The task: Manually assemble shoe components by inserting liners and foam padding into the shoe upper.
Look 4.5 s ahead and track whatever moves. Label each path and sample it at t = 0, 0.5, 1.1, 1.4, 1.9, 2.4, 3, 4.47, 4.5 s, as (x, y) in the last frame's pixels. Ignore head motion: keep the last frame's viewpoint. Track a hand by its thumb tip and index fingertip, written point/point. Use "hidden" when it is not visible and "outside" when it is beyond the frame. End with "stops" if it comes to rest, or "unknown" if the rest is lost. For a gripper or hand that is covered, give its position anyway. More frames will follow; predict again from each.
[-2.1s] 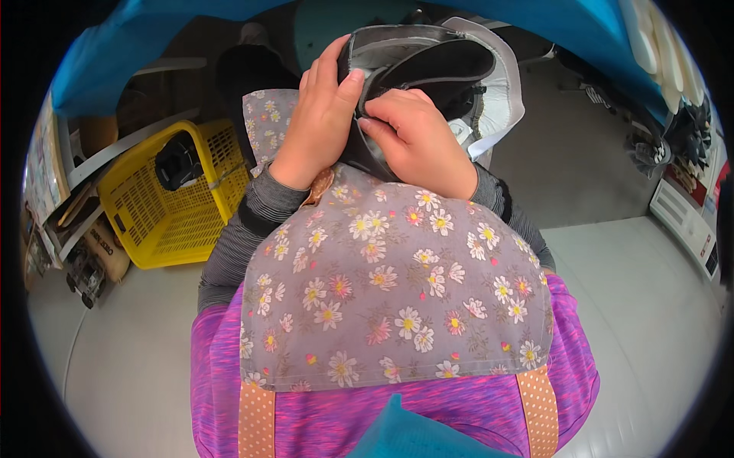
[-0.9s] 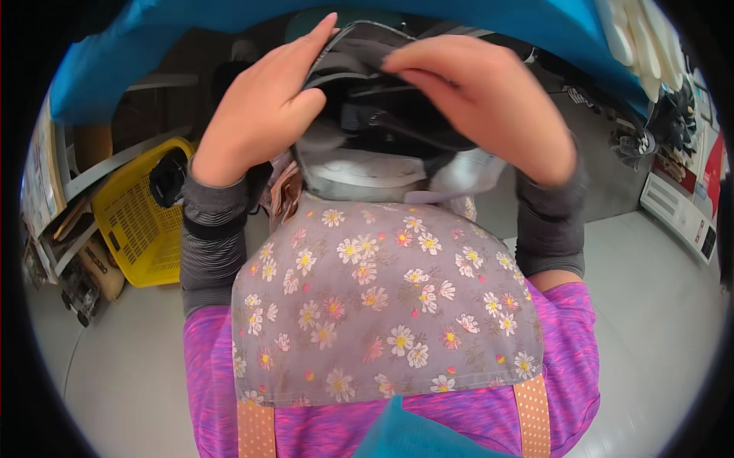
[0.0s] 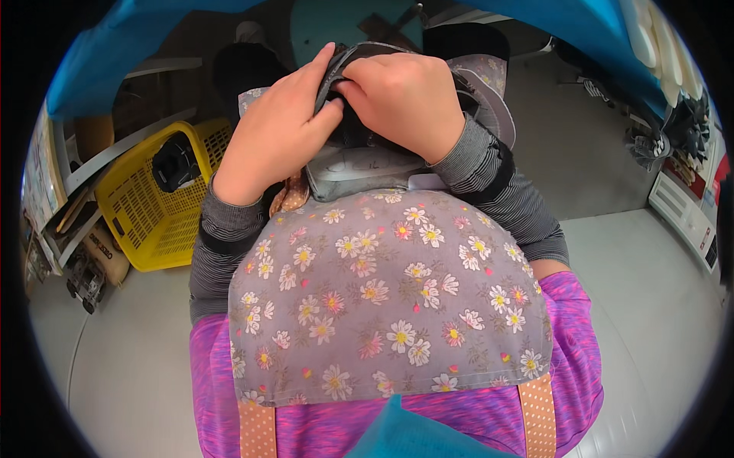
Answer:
dark shoe upper with black liner: (390, 132) (381, 124) (382, 124) (385, 125) (376, 129) (374, 125) (365, 126) (359, 123) (359, 123)
left hand: (320, 102)/(333, 42) (301, 102)/(331, 51) (316, 79)/(333, 45) (311, 75)/(330, 31) (314, 87)/(327, 61) (315, 66)/(326, 46) (318, 66)/(321, 51) (320, 64)/(333, 48) (322, 66)/(331, 49)
right hand: (343, 87)/(362, 84) (350, 100)/(374, 108) (349, 104)/(386, 102) (338, 111)/(370, 105) (341, 79)/(364, 86) (344, 101)/(372, 100) (361, 66)/(383, 78) (375, 63)/(395, 72) (374, 63)/(393, 72)

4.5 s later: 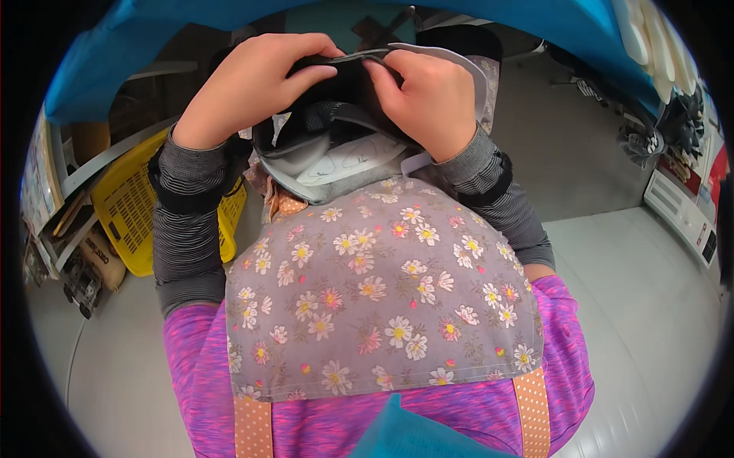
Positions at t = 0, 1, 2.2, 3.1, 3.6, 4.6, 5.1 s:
dark shoe upper with black liner: (358, 124) (333, 115) (214, 156) (234, 141) (242, 143) (241, 141) (234, 135)
left hand: (323, 68)/(331, 51) (298, 69)/(295, 57) (265, 167)/(243, 174) (267, 129)/(259, 123) (262, 111)/(259, 99) (266, 95)/(260, 93) (269, 100)/(255, 103)
right hand: (373, 65)/(392, 73) (356, 65)/(386, 49) (285, 118)/(272, 85) (304, 106)/(292, 84) (289, 111)/(295, 90) (306, 105)/(279, 75) (291, 84)/(283, 69)

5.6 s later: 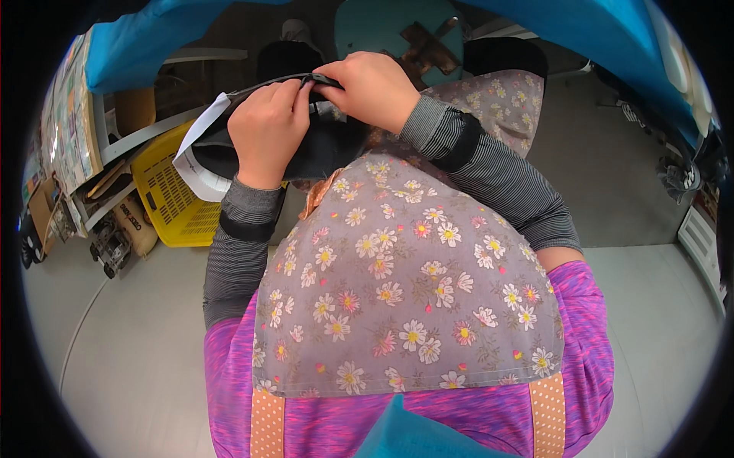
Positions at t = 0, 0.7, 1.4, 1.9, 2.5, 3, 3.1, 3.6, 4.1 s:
dark shoe upper with black liner: (281, 132) (287, 122) (289, 116) (288, 114) (289, 112) (292, 109) (293, 109) (291, 112) (286, 107)
left hand: (304, 82)/(298, 80) (305, 91)/(301, 84) (293, 98)/(282, 90) (293, 81)/(280, 76) (296, 78)/(282, 73) (290, 74)/(280, 68) (292, 72)/(281, 67) (281, 75)/(265, 72) (244, 57)/(253, 38)
right hand: (322, 86)/(321, 73) (329, 67)/(329, 56) (341, 69)/(328, 56) (349, 73)/(327, 58) (333, 69)/(330, 55) (317, 70)/(310, 55) (319, 70)/(312, 55) (322, 71)/(321, 61) (302, 61)/(301, 49)

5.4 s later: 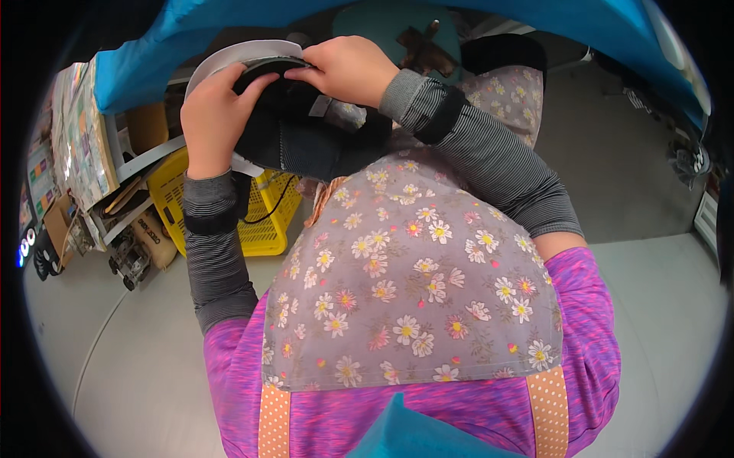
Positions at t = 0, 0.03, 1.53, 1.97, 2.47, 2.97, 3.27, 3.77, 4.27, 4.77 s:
dark shoe upper with black liner: (289, 114) (288, 114) (166, 153) (165, 201) (170, 196) (382, 79) (362, 72) (382, 65) (385, 39) (193, 151)
left hand: (266, 73)/(245, 75) (262, 75)/(242, 74) (190, 96)/(207, 60) (180, 93)/(200, 68) (188, 125)/(211, 81) (254, 108)/(292, 77) (247, 100)/(268, 83) (312, 117)/(295, 86) (261, 102)/(261, 72) (242, 81)/(292, 47)
right hand: (289, 75)/(315, 65) (291, 74)/(316, 66) (303, 107)/(315, 58) (337, 141)/(308, 94) (346, 139)/(309, 86) (361, 141)/(334, 107) (349, 141)/(327, 111) (364, 84)/(352, 38) (278, 72)/(275, 24) (283, 60)/(308, 60)

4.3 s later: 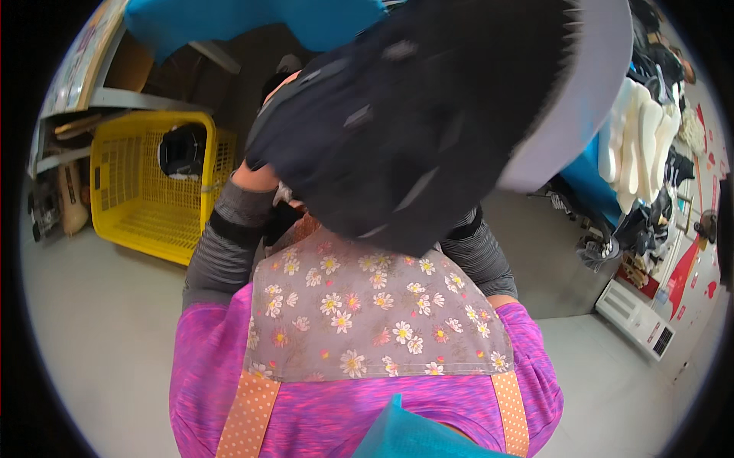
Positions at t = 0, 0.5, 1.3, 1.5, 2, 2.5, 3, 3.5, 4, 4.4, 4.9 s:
dark shoe upper with black liner: (442, 114) (237, 105) (284, 53) (278, 62) (268, 73) (201, 119) (207, 133) (221, 165) (204, 177) (232, 200) (282, 248)
left hand: (297, 102)/(308, 76) (305, 74)/(350, 73) (304, 69)/(332, 66) (301, 76)/(302, 65) (292, 68)/(318, 70) (270, 61)/(283, 43) (258, 42)/(310, 42) (256, 48)/(315, 43) (280, 32)/(313, 34) (285, 29)/(306, 7) (249, 15)/outside
right hand: (391, 97)/(390, 57) (380, 87)/(379, 96) (404, 71)/(384, 83) (376, 97)/(371, 90) (365, 103)/(362, 103) (361, 105)/(380, 116) (366, 157)/(366, 139) (363, 108)/(393, 101) (359, 114)/(372, 108) (349, 120)/(360, 108) (343, 116)/(350, 105)

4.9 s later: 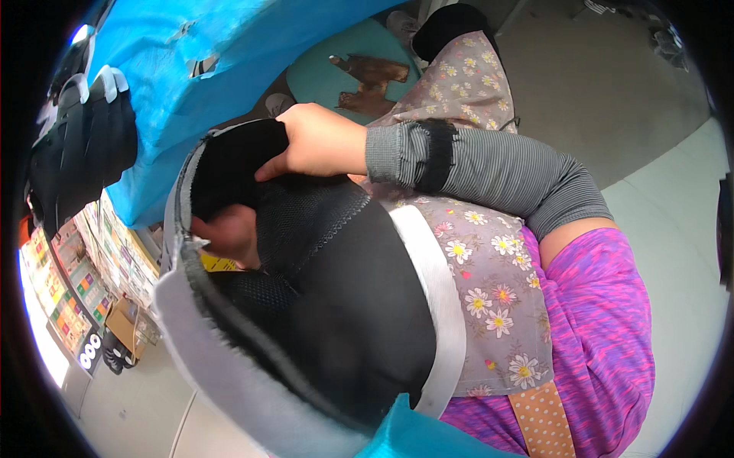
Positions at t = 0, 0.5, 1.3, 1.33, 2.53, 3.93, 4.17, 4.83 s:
dark shoe upper with black liner: (310, 292) (243, 280) (241, 268) (243, 268) (356, 143) (362, 158) (368, 152) (372, 139)
left hand: (155, 223)/(157, 183) (199, 160)/(228, 132) (253, 198)/(191, 158) (252, 198)/(195, 159) (327, 193)/(309, 179) (341, 197)/(321, 183) (335, 190)/(308, 155) (342, 189)/(315, 152)
right hand: (263, 177)/(270, 153) (231, 145)/(262, 122) (158, 155)/(199, 138) (161, 152)/(203, 133) (289, 151)/(264, 120) (310, 148)/(299, 146) (313, 144)/(299, 136) (323, 118)/(312, 110)

